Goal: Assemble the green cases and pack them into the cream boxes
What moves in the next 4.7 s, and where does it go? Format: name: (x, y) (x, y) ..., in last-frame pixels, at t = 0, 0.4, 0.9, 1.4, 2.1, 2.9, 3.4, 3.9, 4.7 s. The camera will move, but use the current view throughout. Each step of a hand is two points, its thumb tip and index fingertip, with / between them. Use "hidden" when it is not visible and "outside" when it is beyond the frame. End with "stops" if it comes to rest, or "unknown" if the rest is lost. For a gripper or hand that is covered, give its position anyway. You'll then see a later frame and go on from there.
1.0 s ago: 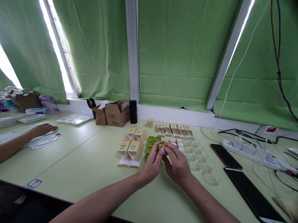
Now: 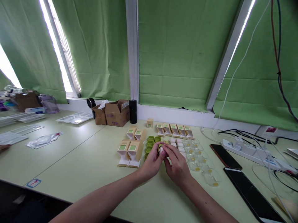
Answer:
green case lid with yellow loop: (160, 147) (160, 147) (161, 147) (167, 146) (165, 149) (161, 144) (159, 143) (156, 142) (155, 142)
white rounded insert: (162, 149) (162, 149) (163, 148) (169, 143) (167, 144) (165, 146) (161, 143) (158, 140) (157, 139)
clear plastic case shell: (212, 180) (212, 180) (212, 180) (212, 180) (212, 180) (212, 180) (210, 177) (209, 175) (169, 143)
left hand: (165, 150)/(167, 144) (165, 149)/(166, 143) (161, 146)/(164, 141) (160, 153)/(165, 143) (161, 152)/(165, 144) (163, 145)/(163, 145) unknown
right hand: (166, 155)/(162, 146) (166, 156)/(163, 143) (166, 154)/(165, 145) (171, 148)/(171, 141) (171, 146)/(168, 151) (171, 147)/(167, 150) (203, 164)/(198, 162) (215, 181)/(214, 182) (174, 139)/(174, 139)

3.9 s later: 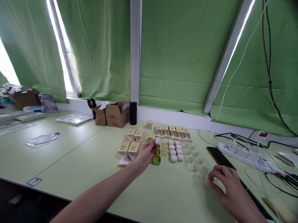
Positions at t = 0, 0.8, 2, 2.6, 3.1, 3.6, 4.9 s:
green case lid with yellow loop: (156, 144) (155, 143) (161, 145) (161, 145) (161, 148) (164, 147) (167, 148)
white rounded insert: (158, 141) (157, 140) (163, 148) (163, 149) hidden hidden (171, 147)
clear plastic case shell: (206, 175) (169, 145) (165, 150) (164, 150) (162, 153) (164, 151) (172, 147)
left hand: (154, 139)/(156, 144) (153, 139)/(156, 143) (161, 144)/(161, 143) (162, 146)/(161, 144) (162, 148)/(161, 144) (161, 147)/(161, 142) (164, 153)/(163, 144)
right hand: (211, 181)/(210, 182) (173, 141)/(173, 141) (165, 148)/(169, 143) (164, 150)/(168, 143) (161, 154)/(163, 144) (165, 152)/(166, 144) (176, 147)/(172, 145)

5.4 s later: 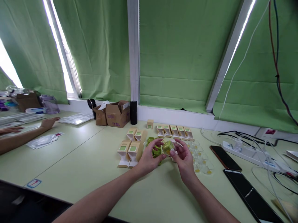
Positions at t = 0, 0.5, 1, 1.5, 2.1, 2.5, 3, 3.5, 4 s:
green case lid with yellow loop: (167, 147) (166, 149) (168, 164) (168, 167) stops
clear plastic case shell: (171, 147) (170, 149) (168, 170) (168, 174) stops
cream box with green label: (160, 130) (160, 130) (160, 130) (160, 130) (160, 130) (160, 128) (167, 129) (182, 138) (172, 152)
left hand: (166, 155)/(163, 141) (165, 156)/(164, 143) (169, 175)/(172, 161) (164, 154)/(165, 147) (161, 134)/(159, 130) (159, 132)/(157, 129) (159, 145)/(163, 133) (162, 156)/(169, 145) (161, 150)/(166, 142)
right hand: (171, 151)/(176, 140) (168, 154)/(174, 140) (181, 145)/(182, 140) (181, 145)/(180, 141) (179, 146)/(178, 142) (179, 145)/(178, 141) (173, 142)/(174, 138) (175, 145)/(178, 138) (171, 156)/(175, 144)

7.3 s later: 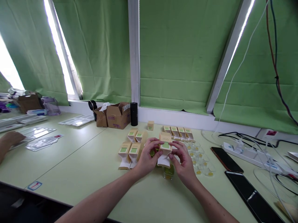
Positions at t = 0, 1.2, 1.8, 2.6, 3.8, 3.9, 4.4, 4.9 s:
cream box with green label: (165, 147) (168, 145) (165, 144) (164, 144) (164, 142) (165, 140) (164, 140) (156, 142)
left hand: (162, 150)/(165, 144) (168, 163)/(166, 140) (163, 154)/(162, 141) (163, 152)/(161, 143) (163, 152)/(164, 145) (164, 153)/(165, 143) (161, 150)/(159, 137) (159, 146)/(153, 137)
right hand: (171, 153)/(169, 145) (173, 151)/(172, 143) (172, 154)/(169, 144) (169, 157)/(168, 145) (170, 154)/(168, 146) (170, 154)/(168, 145) (170, 158)/(170, 143) (166, 169)/(165, 164)

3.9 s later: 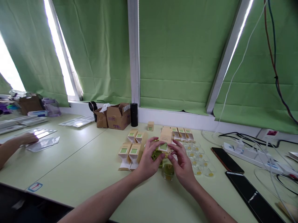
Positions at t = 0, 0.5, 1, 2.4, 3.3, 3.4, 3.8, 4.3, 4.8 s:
green case lid with yellow loop: (168, 169) (168, 169) (169, 169) (178, 166) (178, 166) (179, 166) (181, 158) (179, 158) (175, 161)
clear plastic case shell: (169, 176) (169, 176) (168, 177) (178, 173) (179, 174) (179, 174) (180, 163) (172, 158) (170, 163)
cream box with green label: (165, 141) (164, 140) (156, 143) (166, 173) (167, 173) (167, 173) (168, 173) stops
left hand: (164, 153)/(165, 144) (161, 150)/(159, 138) (159, 147)/(153, 138) (165, 175)/(164, 159) (161, 172)/(169, 164) (161, 171)/(170, 161) (162, 171)/(167, 152) (160, 175)/(168, 151) (161, 175)/(167, 152)
right hand: (170, 154)/(168, 146) (170, 159)/(169, 144) (166, 170)/(165, 165) (182, 173)/(178, 165) (182, 172)/(177, 164) (181, 172)/(177, 164) (184, 163)/(182, 156) (182, 164)/(179, 153) (178, 166)/(174, 156)

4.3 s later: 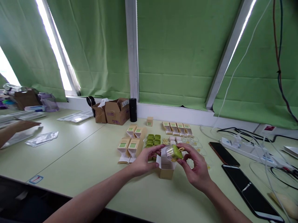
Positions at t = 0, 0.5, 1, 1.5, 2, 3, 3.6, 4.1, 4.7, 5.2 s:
green case lid with yellow loop: (177, 152) (173, 155) (170, 160) (169, 162) (166, 164) (167, 166) (167, 166) (167, 166) hidden hidden
clear plastic case shell: (170, 152) (168, 157) (167, 162) (165, 164) hidden hidden hidden hidden hidden hidden
left hand: (158, 168)/(166, 146) (159, 168)/(166, 146) (158, 168)/(165, 146) (159, 168)/(165, 146) (159, 168)/(165, 146) (163, 162)/(166, 147) (165, 161)/(165, 150) (166, 165)/(164, 152) (165, 165)/(162, 152) (164, 164)/(165, 159)
right hand: (179, 158)/(177, 147) (176, 160)/(172, 150) (174, 167)/(171, 160) (172, 160)/(169, 162) (170, 161)/(168, 164) (178, 151)/(174, 153) (175, 155)/(175, 150) (173, 157)/(173, 150) (169, 159)/(169, 150) (169, 161)/(169, 152)

